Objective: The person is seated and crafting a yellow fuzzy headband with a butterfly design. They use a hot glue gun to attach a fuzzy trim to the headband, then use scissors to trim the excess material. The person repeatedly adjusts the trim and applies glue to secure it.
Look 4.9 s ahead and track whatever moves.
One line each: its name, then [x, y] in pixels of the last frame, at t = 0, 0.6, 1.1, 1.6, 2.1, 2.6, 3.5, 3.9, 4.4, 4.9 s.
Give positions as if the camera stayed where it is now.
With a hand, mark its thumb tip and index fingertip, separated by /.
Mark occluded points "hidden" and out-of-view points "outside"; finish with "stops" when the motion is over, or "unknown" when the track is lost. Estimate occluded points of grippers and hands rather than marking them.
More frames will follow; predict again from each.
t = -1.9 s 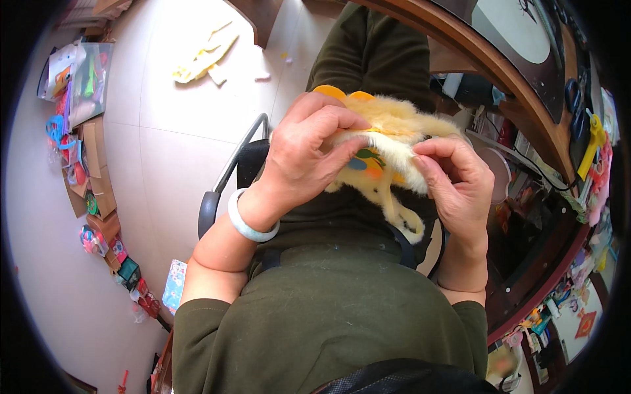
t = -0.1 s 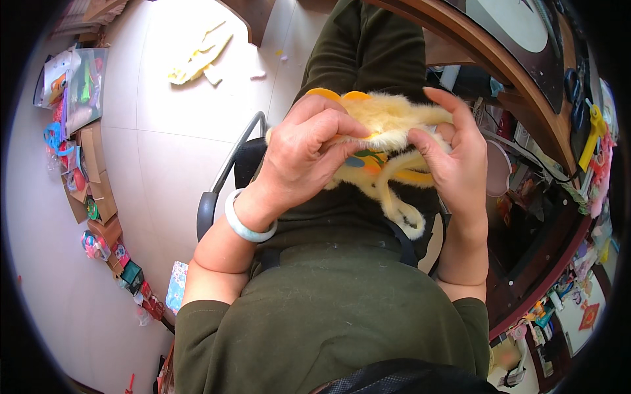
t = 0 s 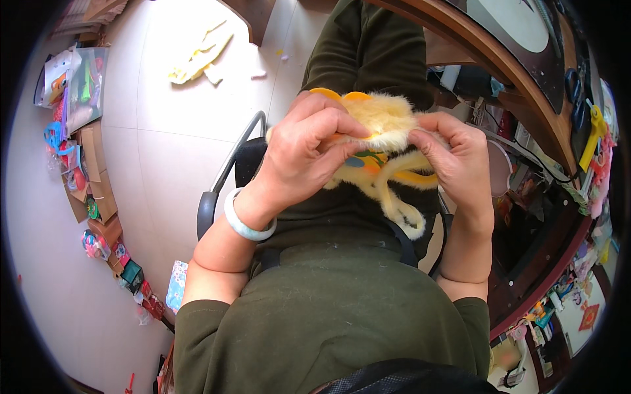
yellow fuzzy butterfly headband: [375, 150] [376, 149] [382, 153] [362, 145] [368, 144] [374, 144] [365, 177] [360, 179] [356, 183] [353, 182]
left hand: [354, 144]/[354, 132] [367, 136]/[354, 122] [378, 136]/[371, 110] [317, 118]/[308, 101] [369, 117]/[347, 103] [367, 115]/[355, 100] [360, 166]/[366, 138] [352, 162]/[369, 136] [348, 167]/[352, 163] [344, 170]/[350, 142]
right hand: [411, 135]/[413, 128] [411, 141]/[410, 132] [409, 144]/[409, 135] [417, 131]/[415, 125] [412, 126]/[410, 121] [431, 120]/[427, 116] [393, 189]/[390, 172] [374, 187]/[373, 169] [364, 153]/[373, 143] [374, 156]/[381, 151]

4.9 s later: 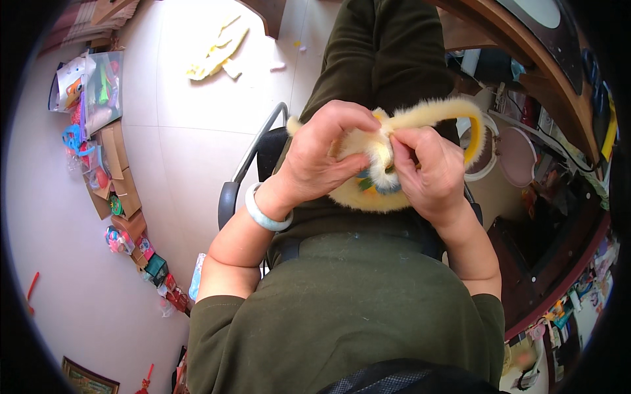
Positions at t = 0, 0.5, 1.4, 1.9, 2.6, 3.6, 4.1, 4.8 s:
yellow fuzzy butterfly headband: [375, 167] [379, 170] [379, 172] [379, 172] [375, 173] [373, 174] [368, 173] [386, 176]
left hand: [365, 155]/[369, 125] [379, 163]/[372, 107] [371, 162]/[371, 142] [361, 157]/[376, 149] [367, 156]/[364, 154] [356, 153]/[362, 149] [354, 152]/[351, 148] [359, 143]/[360, 119]
right hand: [395, 140]/[402, 133] [392, 144]/[392, 137] [390, 152]/[400, 145] [385, 157]/[394, 151] [385, 144]/[392, 138] [375, 157]/[388, 146] [376, 167]/[380, 156] [388, 71]/[383, 47]

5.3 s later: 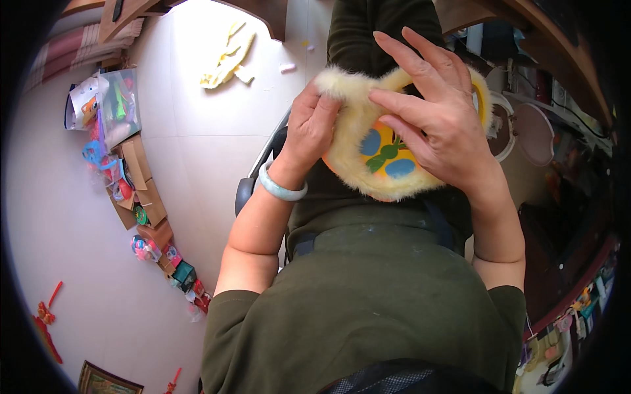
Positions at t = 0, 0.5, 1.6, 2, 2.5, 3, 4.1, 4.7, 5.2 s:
yellow fuzzy butterfly headband: [385, 146] [385, 146] [387, 150] [390, 151] [392, 151] [392, 152] [397, 149] stops
left hand: [333, 88]/[351, 79] [339, 68]/[364, 77] [373, 97]/[367, 90] [378, 99]/[371, 93] [381, 114]/[376, 103] [380, 114]/[378, 107] [389, 91]/[380, 88] [378, 78]/[389, 92] [368, 89]/[375, 102]
right hand: [397, 116]/[387, 97] [399, 107]/[391, 99] [396, 111]/[402, 104] [400, 126]/[404, 115] [397, 113]/[401, 106] [398, 113]/[404, 106] [448, 97]/[448, 82] [396, 69]/[391, 64] [413, 92]/[405, 74]

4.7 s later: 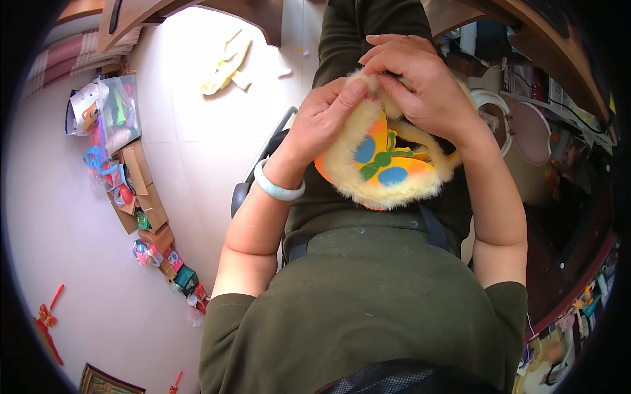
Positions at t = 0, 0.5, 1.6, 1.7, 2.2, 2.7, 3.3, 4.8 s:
yellow fuzzy butterfly headband: [385, 150] [379, 151] [373, 160] [376, 159] [382, 157] [384, 156] [388, 155] [392, 154]
left hand: [363, 84]/[376, 96] [354, 95]/[363, 107] [356, 109]/[362, 105] [358, 110]/[363, 105] [367, 126]/[366, 106] [360, 125]/[370, 116] [370, 110]/[363, 116] [387, 113]/[366, 106]
right hand: [381, 74]/[376, 69] [397, 96]/[388, 78] [382, 140]/[363, 108] [388, 140]/[369, 110] [403, 138]/[387, 115] [406, 83]/[389, 62] [431, 97]/[418, 76] unknown

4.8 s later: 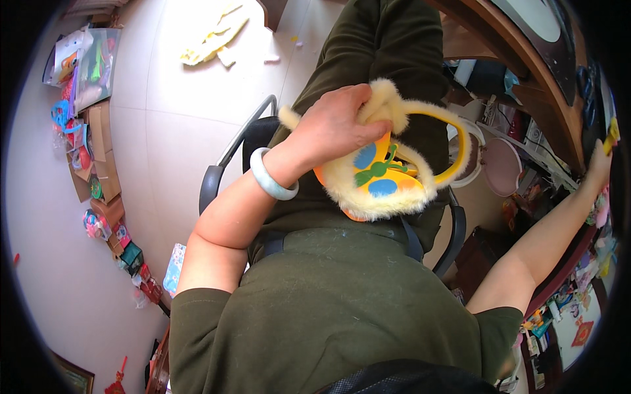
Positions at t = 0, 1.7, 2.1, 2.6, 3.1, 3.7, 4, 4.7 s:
yellow hot glue gun: hidden [433, 161] [443, 158] [439, 160] [432, 161] [435, 165] [452, 164] [431, 162]
left hand: [386, 124]/[365, 112] [366, 138]/[368, 109] [368, 119]/[364, 105] [369, 115]/[360, 105] [368, 125]/[361, 115] [374, 135]/[369, 116] [377, 120]/[365, 113] [376, 136]/[369, 116]
right hand: [601, 139]/[607, 143] [428, 191]/[432, 174] [437, 188]/[435, 161] [428, 192]/[432, 173] [426, 191]/[431, 172] [430, 192]/[433, 171] [440, 191]/[443, 167] [430, 191]/[432, 170]

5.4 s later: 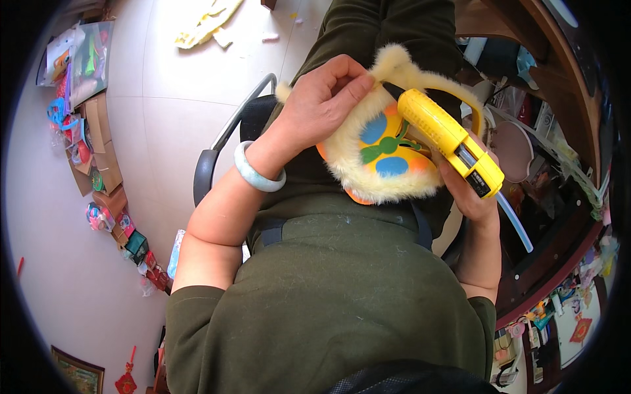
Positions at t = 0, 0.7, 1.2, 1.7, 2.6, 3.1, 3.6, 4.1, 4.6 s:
yellow hot glue gun: [447, 138] [452, 133] [445, 142] [437, 148] hidden hidden hidden hidden hidden
left hand: [372, 83]/[368, 85] [369, 82]/[366, 83] [369, 82]/[364, 84] [370, 82]/[362, 86] [369, 82]/[368, 88] [385, 80]/[381, 84] [399, 105]/[390, 86] [393, 130]/[394, 96] [394, 123]/[393, 112]
right hand: [441, 166]/[446, 148] [440, 163]/[445, 149] [439, 168]/[443, 154] [435, 171]/[438, 158] unknown

